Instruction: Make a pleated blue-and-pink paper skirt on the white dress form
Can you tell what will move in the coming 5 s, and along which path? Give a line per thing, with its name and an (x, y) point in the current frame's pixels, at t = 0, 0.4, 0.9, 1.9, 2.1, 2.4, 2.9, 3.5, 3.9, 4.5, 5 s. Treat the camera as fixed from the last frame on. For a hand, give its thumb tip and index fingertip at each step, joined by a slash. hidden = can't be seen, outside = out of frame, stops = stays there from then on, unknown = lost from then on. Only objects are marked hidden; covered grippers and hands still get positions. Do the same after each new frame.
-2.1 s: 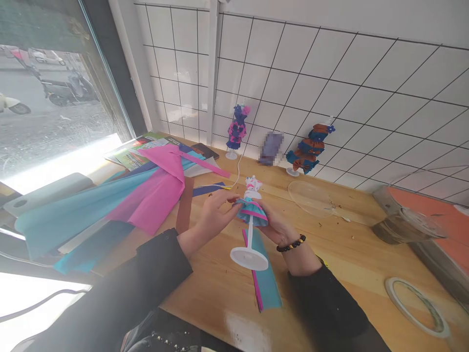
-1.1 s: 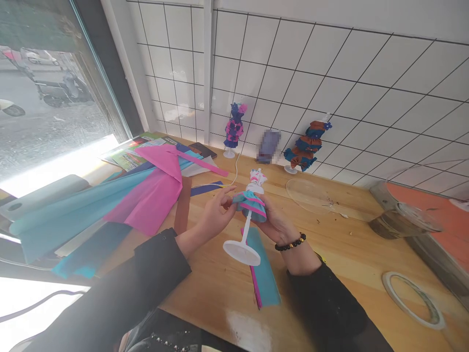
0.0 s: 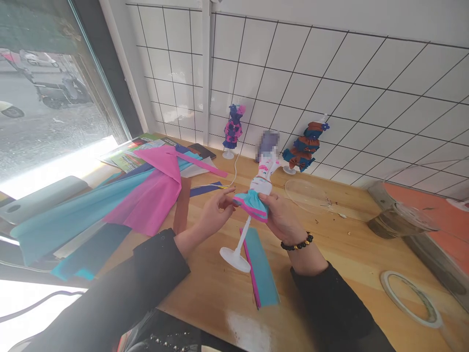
white dress form with blue-and-pink skirt: (254, 203) (252, 205) (254, 203) (249, 210) (243, 218) (234, 221) (223, 207) (226, 215) (231, 231) (235, 236) (234, 208)
blue paper strip with pink edge: (261, 269) (261, 269) (261, 269) (261, 269) (261, 269) (261, 269) (261, 269) (271, 247) (288, 231) (293, 228) (300, 229)
left hand: (234, 205)/(236, 190) (234, 207)/(235, 202) (237, 209)/(238, 207) (228, 199)/(231, 196) (234, 198)/(242, 196) (235, 200)/(240, 202) (220, 187)/(222, 192) (229, 195)/(231, 201) (238, 211)/(244, 213) (245, 216)/(250, 220) (232, 190)/(233, 182)
right hand: (257, 193)/(251, 191) (256, 196)/(249, 190) (259, 195)/(250, 192) (251, 202)/(247, 189) (243, 209)/(238, 189) (235, 212)/(231, 192) (259, 240)/(262, 219) (270, 235)/(267, 225) (285, 221)/(286, 224) (282, 222)/(286, 218) (286, 220)/(292, 218)

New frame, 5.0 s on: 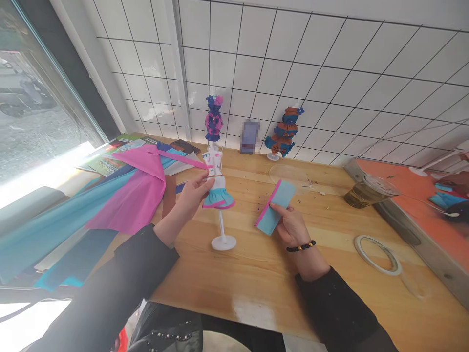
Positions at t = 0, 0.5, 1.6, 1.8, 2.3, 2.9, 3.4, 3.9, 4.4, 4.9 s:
white dress form with blue-and-pink skirt: (218, 198) (233, 171) (239, 177) stops
blue paper strip with pink edge: (276, 207) (284, 203) (280, 208) (278, 208) (279, 210) (286, 204) (278, 199) (288, 230) (266, 253) (261, 253)
black-and-yellow thread snips: hidden hidden hidden hidden hidden hidden (274, 215) (277, 222) (281, 229) (273, 219)
left hand: (214, 181)/(216, 173) (233, 163)/(228, 147) (237, 167)/(230, 140) (233, 154)/(226, 135) (204, 135)/(204, 142) (281, 216)/(270, 206) (275, 192)/(271, 190) (276, 212)/(275, 211) (261, 231)/(259, 230) (259, 227)/(254, 231)
right hand: (269, 203)/(275, 200) (277, 200)/(282, 200) (275, 202)/(280, 200) (275, 202)/(279, 201) (276, 202)/(280, 202) (287, 198)/(290, 199) (272, 216)/(276, 205) unknown

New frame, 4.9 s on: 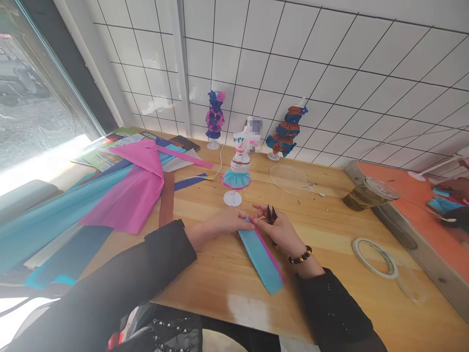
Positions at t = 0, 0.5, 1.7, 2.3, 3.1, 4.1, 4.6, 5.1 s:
blue paper strip with pink edge: (260, 255) (260, 253) (258, 249) (260, 246) (258, 241) (255, 235) (253, 234) (255, 228)
black-and-yellow thread snips: (273, 220) (280, 220) (278, 209) stops
left hand: (258, 228)/(253, 232) (257, 227)/(252, 230) (256, 219)/(251, 226) (256, 212)/(252, 222) (253, 217)/(249, 211) (243, 204)/(241, 211) (243, 209)/(239, 205) (241, 203)/(242, 207)
right hand: (254, 219)/(253, 207) (259, 214)/(258, 205) (268, 211)/(268, 200) (255, 227)/(250, 211) (255, 230)/(249, 222) (261, 233)/(257, 230) (262, 233)/(256, 230) (269, 232)/(264, 230)

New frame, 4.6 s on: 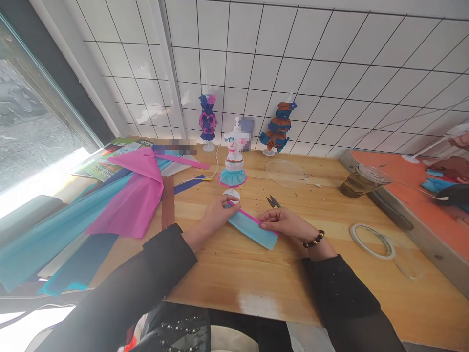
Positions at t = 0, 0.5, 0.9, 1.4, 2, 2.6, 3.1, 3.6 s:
blue paper strip with pink edge: (253, 229) (254, 223) (255, 225) (262, 225) (263, 203) (255, 227) (253, 216) (246, 220)
left hand: (241, 206)/(238, 202) (238, 200)/(240, 204) (242, 207)/(240, 202) (239, 199)/(237, 205) (245, 204)/(242, 212) (252, 225)/(255, 224) (247, 208)/(239, 218) (235, 195)/(229, 210)
right hand: (261, 227)/(256, 225) (268, 225)/(263, 224) (266, 225)/(259, 223) (263, 219)/(261, 220) (266, 203)/(266, 205) (265, 202)/(264, 199) (271, 199)/(271, 199) (266, 208)/(263, 211)

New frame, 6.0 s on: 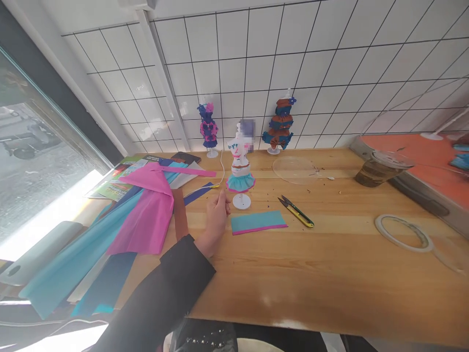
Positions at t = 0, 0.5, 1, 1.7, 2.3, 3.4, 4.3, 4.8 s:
large pink paper sheet: (147, 208) (147, 208) (147, 208) (141, 205) (131, 202) (153, 202) (156, 206) (156, 206)
large light-blue paper sheet: (84, 253) (84, 253) (84, 253) (84, 253) (84, 253) (84, 253) (68, 260) (65, 262)
left hand: (225, 193)/(228, 205) (225, 193)/(228, 205) (226, 193)/(227, 209) (168, 202)/(165, 202) (151, 204)/(158, 195) (188, 191)/(192, 188) (137, 207)/(128, 207) (130, 200)/(132, 209)

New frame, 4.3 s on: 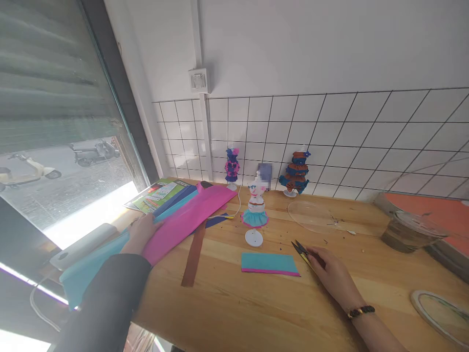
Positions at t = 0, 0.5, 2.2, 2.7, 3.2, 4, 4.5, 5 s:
blue paper strip with pink edge: (270, 264) (270, 264) (270, 264) (270, 264) (268, 262) (317, 228) (306, 224) (306, 223)
large light-blue paper sheet: (110, 252) (110, 253) hidden hidden (249, 318) (276, 298) (266, 289) (259, 283)

